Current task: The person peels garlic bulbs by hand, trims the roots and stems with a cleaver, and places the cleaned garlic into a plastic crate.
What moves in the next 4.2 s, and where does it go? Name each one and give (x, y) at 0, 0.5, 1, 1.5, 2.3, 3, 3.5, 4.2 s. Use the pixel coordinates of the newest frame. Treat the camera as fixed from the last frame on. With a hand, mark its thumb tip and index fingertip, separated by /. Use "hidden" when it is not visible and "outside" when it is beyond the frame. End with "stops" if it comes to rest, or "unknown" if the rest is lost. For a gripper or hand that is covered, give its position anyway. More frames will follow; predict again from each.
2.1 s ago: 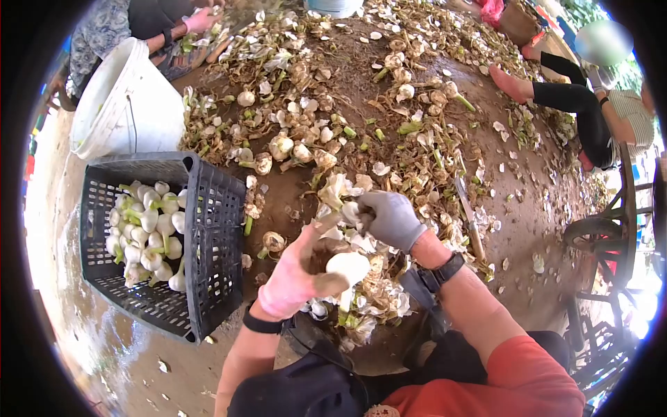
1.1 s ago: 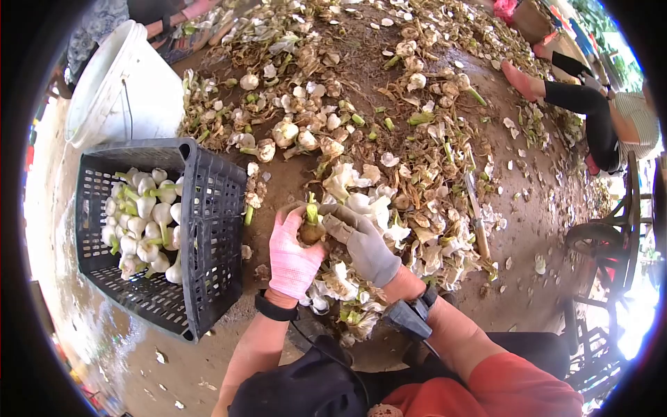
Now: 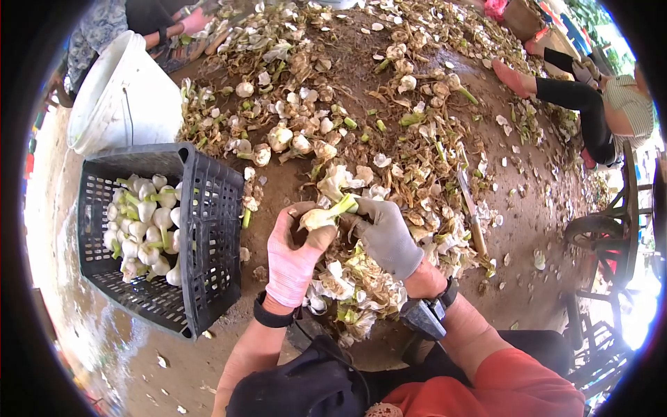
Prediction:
garlic bulb with green stem: (318, 219) (322, 217) (337, 223) (334, 233) (330, 243) (216, 224) hidden hidden
garlic bulb with green stem: (324, 150) (324, 150) (324, 150) (324, 150) (324, 150) (324, 150) (313, 164) (328, 220)
left hand: (333, 231)/(317, 207) (338, 229)/(316, 196) (348, 242)/(334, 198) (320, 236)/(330, 212) (345, 254)/(329, 216) (211, 236)/(218, 184) (288, 215)/(272, 186) (339, 238)/(322, 203)
right hand: (344, 219)/(343, 210) (351, 222)/(348, 214) (373, 207)/(358, 183) (353, 221)/(349, 215) (350, 240)/(345, 237) (378, 195)/(371, 191) (325, 166)/(320, 151) (337, 207)/(333, 203)

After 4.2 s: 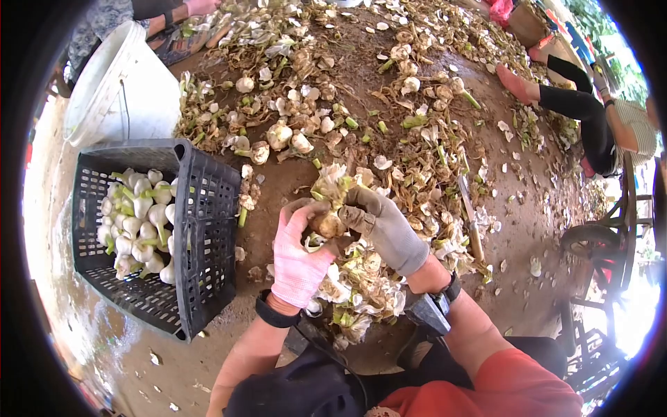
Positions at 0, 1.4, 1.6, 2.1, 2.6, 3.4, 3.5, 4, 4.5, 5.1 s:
garlic bulb with green stem: (328, 224) (350, 238) (343, 235) (331, 244) (166, 219) hidden hidden hidden hidden hidden
garlic bulb with green stem: (301, 144) (301, 144) (301, 144) (301, 144) (301, 144) (309, 212) (314, 212) (328, 222) (322, 221) (330, 228)
left hand: (339, 242)/(322, 206) (348, 262)/(343, 215) (349, 253)/(335, 208) (326, 246)/(332, 221) (174, 211)/(174, 189) (316, 227)/(300, 189) (316, 227)/(303, 191) (330, 241)/(326, 203) (302, 216)/(318, 201) (340, 254)/(328, 212)
right hand: (338, 212)/(333, 206) (386, 187)/(376, 168) (361, 225)/(347, 199) (355, 229)/(354, 226) (368, 200)/(365, 196) (315, 201)/(306, 186) (327, 201)/(322, 185) (344, 211)/(347, 208) (347, 214)/(342, 192) (386, 189)/(379, 174)

